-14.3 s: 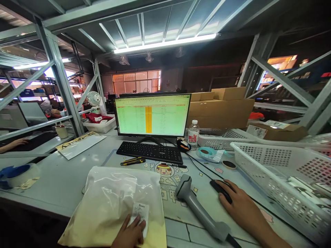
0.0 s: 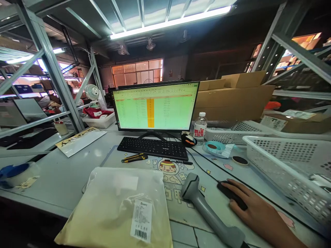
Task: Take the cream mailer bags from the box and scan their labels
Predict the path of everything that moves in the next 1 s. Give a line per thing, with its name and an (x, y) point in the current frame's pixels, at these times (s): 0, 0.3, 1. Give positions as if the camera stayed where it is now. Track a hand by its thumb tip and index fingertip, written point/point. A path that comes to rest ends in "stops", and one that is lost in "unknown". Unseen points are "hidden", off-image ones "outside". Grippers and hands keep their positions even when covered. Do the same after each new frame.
gray handheld barcode scanner: (206, 210) (206, 210) (212, 204)
black computer mouse: (232, 195) (230, 196) (223, 201)
right hand: (229, 198)/(220, 185) (228, 196)/(221, 180) (204, 216)/(200, 211)

